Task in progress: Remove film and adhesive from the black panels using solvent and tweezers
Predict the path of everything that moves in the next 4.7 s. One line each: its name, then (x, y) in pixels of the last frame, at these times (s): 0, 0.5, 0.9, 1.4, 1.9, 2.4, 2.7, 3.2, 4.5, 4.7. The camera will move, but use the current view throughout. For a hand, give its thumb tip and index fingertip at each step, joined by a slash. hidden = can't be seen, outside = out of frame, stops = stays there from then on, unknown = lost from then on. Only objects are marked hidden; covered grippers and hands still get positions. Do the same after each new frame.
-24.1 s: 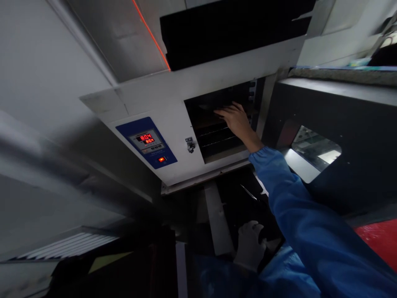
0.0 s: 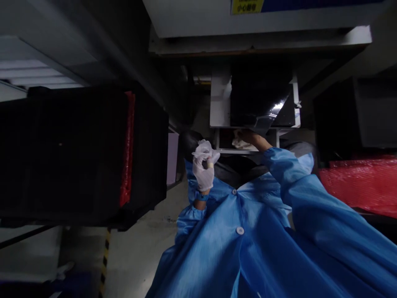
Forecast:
black display panel: (259, 101) (259, 101) (259, 101) (259, 101) (259, 101) (259, 101) (259, 101) (259, 101) (266, 116) (266, 115)
white wiping cloth: (204, 151) (244, 147) (254, 136) (253, 132) hidden hidden hidden hidden hidden hidden
small metal blade: hidden hidden hidden (293, 144) (338, 137) (389, 145) outside outside (292, 119) (291, 120)
left hand: (205, 157)/(208, 158) (237, 154)/(241, 152) (249, 149)/(249, 149) (241, 169)/(243, 160) (244, 151)/(243, 142) (245, 146)/(242, 140) (246, 139)/(247, 140) (239, 123)/(230, 116) (256, 116)/(238, 107) (257, 114)/(240, 106)

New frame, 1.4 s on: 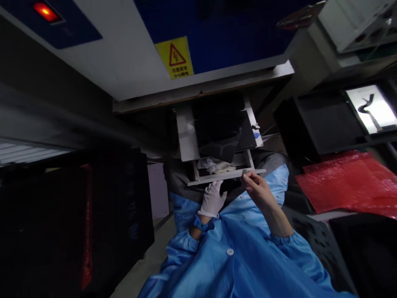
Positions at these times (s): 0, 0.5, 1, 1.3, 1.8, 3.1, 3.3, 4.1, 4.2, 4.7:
black display panel: (218, 132) (218, 132) (218, 132) (218, 132) (218, 132) (230, 140) (229, 140) (206, 167) (201, 169) (222, 175)
white drawer: (225, 170) (223, 160) hidden hidden hidden hidden hidden hidden hidden hidden
small metal blade: (246, 175) (266, 177) (297, 186) (320, 192) (325, 179) (252, 140) (251, 141) (247, 126) stops
left hand: (221, 193)/(222, 183) (222, 173)/(219, 164) (222, 167)/(218, 162) (217, 164)/(220, 165) (205, 153)/(196, 149) (220, 143)/(203, 138) (220, 142)/(204, 136) (210, 192)/(205, 187) (210, 196)/(207, 191) (230, 229)/(227, 217)
right hand: (243, 174)/(246, 182) (263, 179)/(259, 187) (298, 187)/(279, 197) (325, 191)/(296, 205) (328, 176)/(303, 199) (248, 140)/(250, 147) (248, 138)/(250, 147) (252, 148)/(238, 156) (241, 165)/(228, 164) (235, 160)/(231, 168)

